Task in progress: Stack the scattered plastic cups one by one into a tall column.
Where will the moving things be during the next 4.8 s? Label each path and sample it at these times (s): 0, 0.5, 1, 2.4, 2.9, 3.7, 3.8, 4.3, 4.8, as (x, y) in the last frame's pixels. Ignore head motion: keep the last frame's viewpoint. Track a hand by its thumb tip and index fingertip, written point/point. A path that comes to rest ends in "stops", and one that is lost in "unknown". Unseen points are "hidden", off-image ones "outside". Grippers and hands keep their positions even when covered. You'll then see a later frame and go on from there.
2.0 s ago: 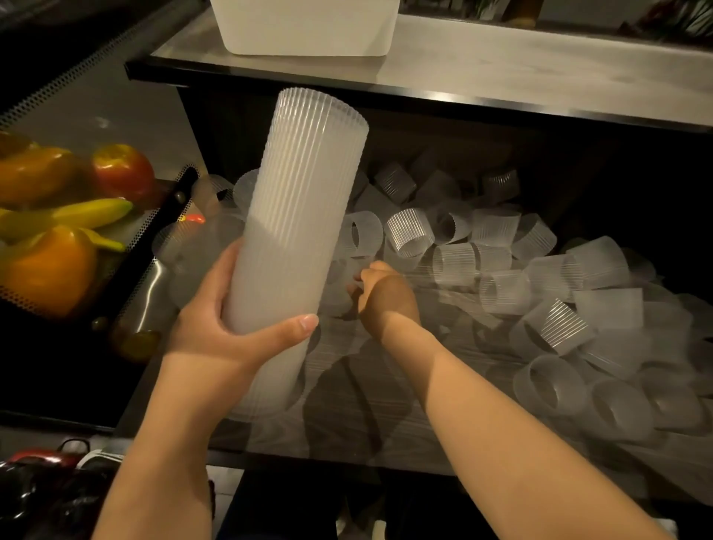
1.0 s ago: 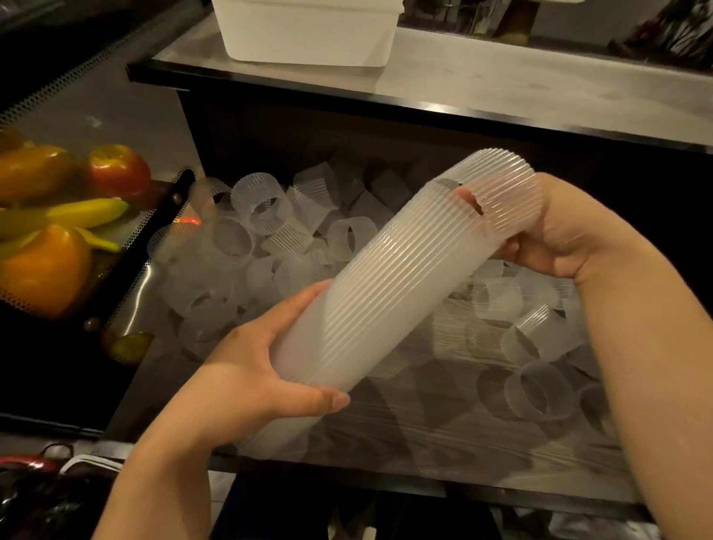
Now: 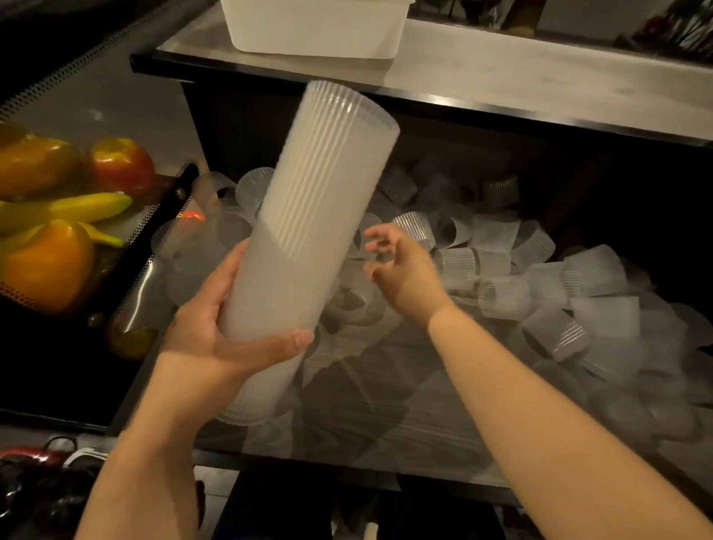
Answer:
tall stack of ribbed plastic cups: (303, 247) (277, 247) (327, 269) (356, 283) (349, 267) (314, 245) (313, 251) (358, 267) (366, 277)
clear ribbed plastic cup: (351, 289) (314, 287) (550, 77) (495, 138) (430, 144) hidden hidden hidden hidden
clear ribbed plastic cup: hidden hidden hidden hidden hidden (358, 304) (368, 291) (548, 87) (500, 127)
left hand: (308, 358)/(269, 241) (288, 350)/(239, 231) (314, 397)/(285, 254) (324, 415)/(309, 265) (328, 394)/(301, 248) (309, 368)/(269, 235) (307, 368)/(269, 236) (333, 404)/(307, 251) (334, 424)/(313, 261)
right hand: (374, 267)/(363, 239) (329, 261)/(326, 259) (532, 123)/(517, 98) (491, 149)/(485, 156) (419, 168)/(417, 189) (343, 314)/(352, 318) (349, 301)/(366, 311) (587, 53)/(539, 47) (515, 99)/(495, 98)

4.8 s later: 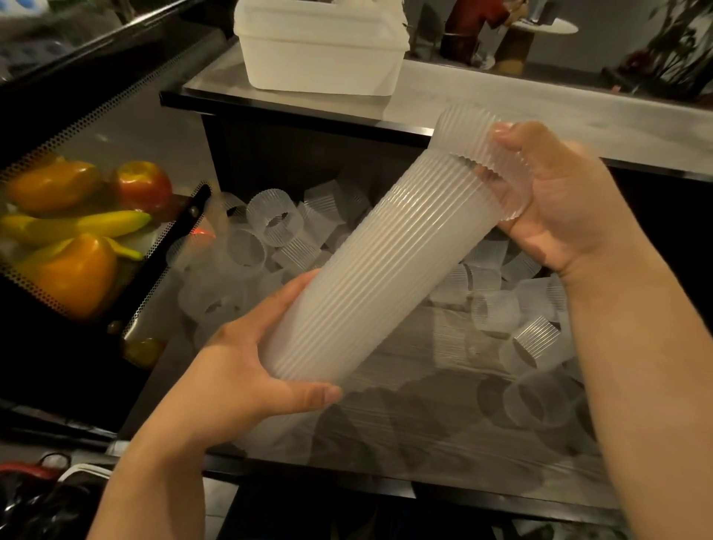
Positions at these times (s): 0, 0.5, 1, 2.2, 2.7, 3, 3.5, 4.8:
tall stack of ribbed plastic cups: (368, 284) (365, 274) (344, 263) (309, 268) (347, 305) (363, 310) (367, 303) (325, 257)
clear ribbed plastic cup: (481, 158) (450, 158) (419, 161) hidden hidden hidden hidden hidden
clear ribbed plastic cup: hidden hidden hidden (362, 325) (507, 212) (490, 195) (475, 200) hidden
left hand: (339, 411)/(322, 270) (343, 399)/(325, 269) (331, 372)/(305, 249) (314, 370)/(269, 250) (325, 395)/(312, 278) (324, 418)/(327, 284) (328, 419)/(330, 283) (322, 374)/(263, 244)
right hand: (492, 137)/(476, 135) (447, 139)/(430, 170) (477, 108)/(428, 101) (360, 334)/(361, 337) (535, 185)/(537, 167) (500, 165)/(479, 150) (475, 179)/(450, 160) (439, 212)/(418, 203)

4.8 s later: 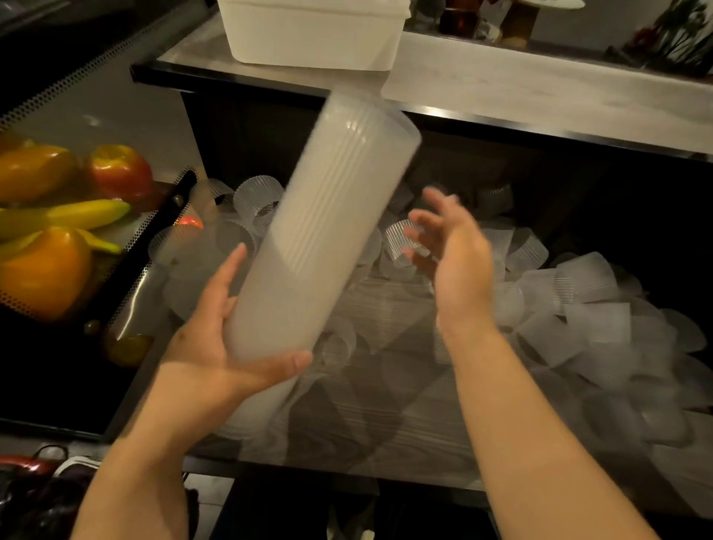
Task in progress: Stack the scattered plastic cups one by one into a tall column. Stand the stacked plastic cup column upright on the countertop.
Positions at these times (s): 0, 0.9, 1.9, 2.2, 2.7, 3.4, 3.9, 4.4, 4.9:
tall stack of ribbed plastic cups: (315, 254) (334, 266) (375, 288) (377, 282) (376, 285) (375, 285) (380, 247) (456, 2) outside
clear ribbed plastic cup: (331, 343) (406, 282) (459, 97) (486, 67) (499, 52) (491, 66) (489, 23) hidden hidden
left hand: (312, 387)/(247, 238) (350, 352)/(308, 266) (379, 380)/(349, 271) (377, 379)/(348, 267) (373, 385)/(347, 268) (371, 390)/(351, 270) (390, 359)/(357, 233) (462, 199)/(371, 14) (396, 186)/(303, 33)
right hand: (442, 201)/(419, 192) (389, 285)/(425, 256) (462, 121)/(446, 111) (477, 113)/(443, 38) (482, 105)/(431, 46) (446, 107)/(413, 108) outside (383, 174)/(438, 43) outside

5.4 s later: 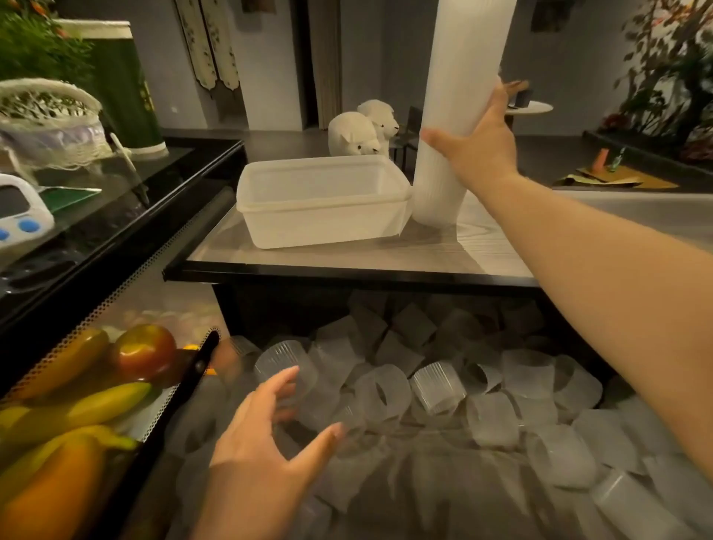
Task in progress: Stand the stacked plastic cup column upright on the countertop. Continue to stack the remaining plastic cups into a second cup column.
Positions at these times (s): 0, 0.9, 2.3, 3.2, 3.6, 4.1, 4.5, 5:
short stack of ribbed plastic cups: hidden (275, 478) (486, 521) (512, 492) (557, 443) (547, 469) (530, 469) (506, 496)
clear ribbed plastic cup: hidden (699, 448) (567, 492) (569, 448) (628, 418) (591, 468) hidden hidden
clear ribbed plastic cup: hidden hidden hidden hidden hidden hidden (644, 510) (617, 474)
left hand: (353, 437)/(311, 375) (312, 521)/(317, 490) outside/(474, 453) outside/(521, 430) (628, 523)/(573, 394) outside/(568, 438) (579, 535)/(519, 417) outside/(492, 421)
right hand: (426, 127)/(495, 79) (642, 465)/(635, 430) (605, 517)/(573, 527) (566, 493)/(590, 378) (605, 400)/(599, 361) (590, 438)/(522, 379) (649, 501)/(655, 468) (624, 468)/(667, 520)

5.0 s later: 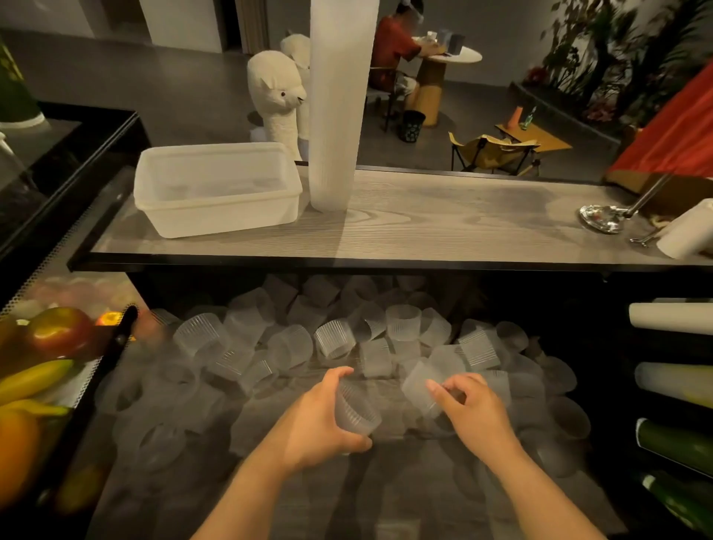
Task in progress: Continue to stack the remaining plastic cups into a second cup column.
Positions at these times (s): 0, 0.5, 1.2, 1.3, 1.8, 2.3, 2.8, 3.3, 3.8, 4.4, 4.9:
short stack of ribbed plastic cups: (354, 409) (349, 391) (385, 380) (393, 380) (408, 382) (423, 386) (416, 377) (405, 387) (419, 405) (403, 420) (408, 430)
clear ribbed plastic cup: (428, 387) (361, 371) hidden hidden hidden hidden hidden hidden hidden hidden hidden
clear ribbed plastic cup: (494, 389) (494, 389) (491, 390) (489, 393) (497, 377) (447, 357) (428, 375) hidden hidden hidden hidden
clear ribbed plastic cup: hidden hidden (497, 428) (497, 428) (497, 428) (498, 428) (499, 428) (499, 428) (494, 428) (487, 412) (432, 389)
left hand: (373, 444)/(355, 363) (367, 424)/(354, 337) (405, 408)/(380, 342) (413, 405)/(387, 340) (429, 410)/(402, 342) (447, 419)/(418, 325) (441, 406)/(419, 326) (426, 418)/(401, 333) (438, 447)/(412, 343) (422, 468)/(393, 355) (434, 481)/(405, 369)
right hand: (432, 384)/(448, 410) (375, 370)/(370, 366) (487, 393)/(497, 377) (488, 387)/(496, 387) (496, 378)/(513, 384) (462, 344)/(457, 370) (448, 376)/(421, 347) (511, 419)/(523, 427) (501, 427)/(509, 431) (496, 420)/(489, 419) (454, 391)/(449, 386)

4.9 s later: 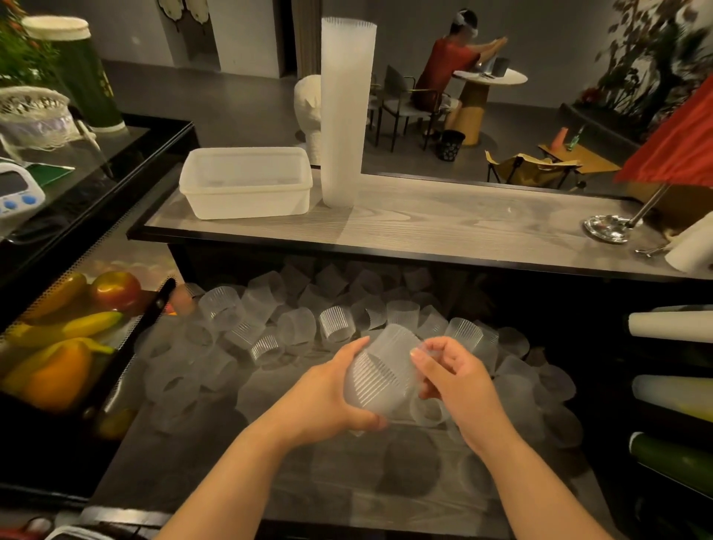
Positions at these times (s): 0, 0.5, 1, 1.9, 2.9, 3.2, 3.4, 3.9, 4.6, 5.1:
short stack of ribbed plastic cups: (370, 383) (381, 371) (390, 371) (376, 363) (356, 335) (357, 342) (362, 343) (406, 354) (386, 360) (381, 368)
clear ribbed plastic cup: (476, 473) (476, 473) (479, 478) (402, 335) hidden hidden hidden hidden hidden hidden
clear ribbed plastic cup: (444, 356) (444, 356) (444, 356) hidden (442, 358) (439, 355) (442, 345) (434, 323) hidden hidden
left hand: (386, 425)/(375, 334) (402, 408)/(386, 322) (411, 403)/(391, 339) (391, 403)/(386, 315) (370, 366)/(358, 296) (368, 376)/(359, 300) (370, 379)/(360, 299) (413, 393)/(406, 313) (396, 394)/(393, 317) (384, 403)/(373, 315)
right hand: (412, 353)/(410, 349) (429, 350)/(407, 331) (471, 479)/(472, 473) (420, 333)/(414, 343) (438, 373)/(436, 364) (429, 372)/(429, 373) (444, 350)/(439, 345) (451, 331)/(453, 308) (442, 368)/(433, 372) (421, 455)/(420, 435)

